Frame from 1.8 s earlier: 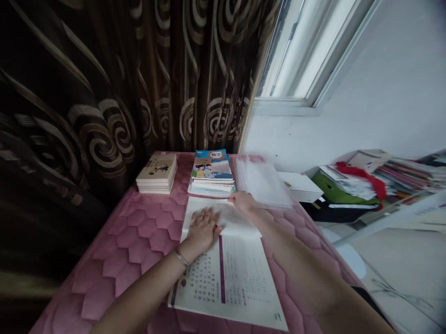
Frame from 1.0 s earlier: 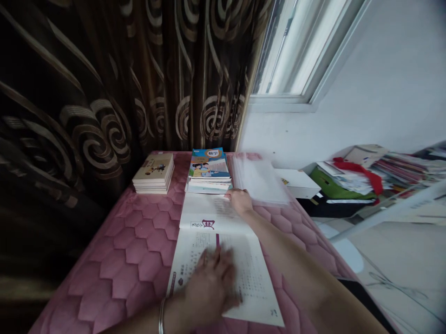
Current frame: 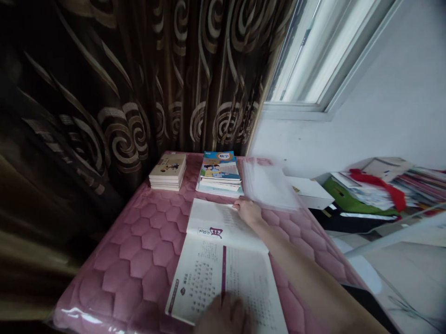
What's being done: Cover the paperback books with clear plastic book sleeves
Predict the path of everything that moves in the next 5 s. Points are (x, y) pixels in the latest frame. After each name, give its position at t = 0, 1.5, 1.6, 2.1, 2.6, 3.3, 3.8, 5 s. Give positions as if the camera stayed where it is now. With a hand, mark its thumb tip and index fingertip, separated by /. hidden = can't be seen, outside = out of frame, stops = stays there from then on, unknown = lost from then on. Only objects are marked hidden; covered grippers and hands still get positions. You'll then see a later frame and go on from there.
right hand: (235, 205)/(234, 207) (258, 239)/(252, 224) (259, 240)/(255, 226) (263, 244)/(259, 230) (264, 243)/(258, 229) (214, 211)/(214, 201) (242, 213)/(250, 205) (241, 215)/(248, 208)

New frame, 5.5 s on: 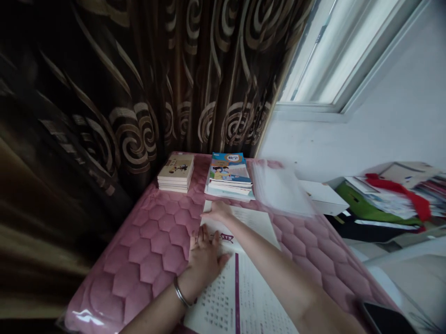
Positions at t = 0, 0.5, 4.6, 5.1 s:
green and cream paperback book: (236, 260) (233, 258) (268, 252) (246, 255)
left hand: (227, 253)/(215, 231) (227, 253)/(216, 232) (210, 236)/(215, 238) (204, 241)/(213, 235)
right hand: (199, 217)/(210, 211) (202, 201)/(212, 201) (329, 283)/(323, 274) (258, 302)/(244, 288)

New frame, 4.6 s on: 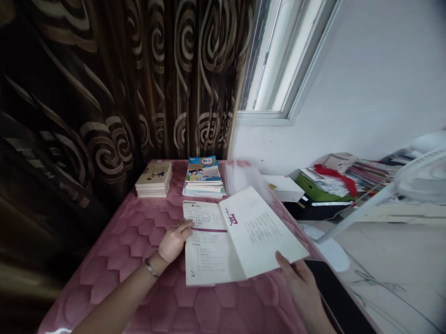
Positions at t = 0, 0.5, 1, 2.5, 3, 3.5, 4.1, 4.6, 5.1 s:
green and cream paperback book: (236, 238) (219, 243) (220, 243) (218, 246) (217, 245) (216, 245) (217, 245) (215, 239) (209, 208)
left hand: (187, 232)/(193, 234) (184, 239)/(192, 232) (196, 245)/(193, 229) (197, 247)/(195, 230) (197, 235)/(192, 220) unknown
right hand: (278, 252)/(276, 247) (227, 278)/(215, 270) (214, 293)/(209, 264) (214, 218)/(215, 207) (210, 243)/(210, 227) (210, 241)/(210, 226) (222, 237)/(221, 225) (201, 214)/(201, 213) (231, 194)/(223, 191)

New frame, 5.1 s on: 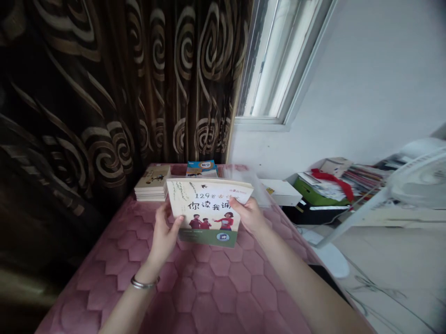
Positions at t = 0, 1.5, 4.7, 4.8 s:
green and cream paperback book: (208, 212) (212, 233) stops
left hand: (181, 216)/(172, 204) (184, 234)/(189, 230) (187, 232)/(187, 227) unknown
right hand: (229, 198)/(221, 196) (231, 226)/(227, 232) stops

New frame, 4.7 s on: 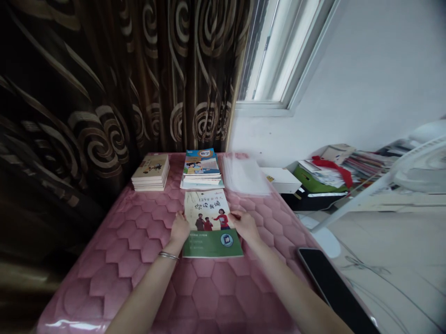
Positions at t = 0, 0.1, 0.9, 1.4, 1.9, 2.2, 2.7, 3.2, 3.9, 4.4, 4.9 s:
right hand: (230, 215)/(227, 215) (230, 214)/(228, 217) (232, 214)/(231, 221) (233, 214)/(231, 215) (235, 218)/(228, 211) (235, 218)/(228, 210) (233, 218)/(227, 211) (211, 219)/(208, 208) (212, 218)/(215, 207) (220, 223)/(223, 211) (222, 223)/(223, 212)

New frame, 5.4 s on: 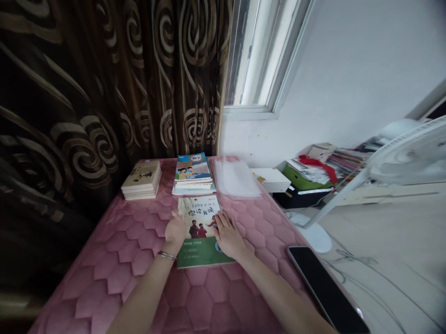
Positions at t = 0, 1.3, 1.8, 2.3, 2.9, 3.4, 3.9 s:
left hand: (181, 217)/(176, 210) (181, 233)/(182, 227) (176, 237)/(179, 234) (169, 240)/(174, 233) (169, 240)/(173, 231) (177, 247)/(177, 239) (175, 243)/(174, 237)

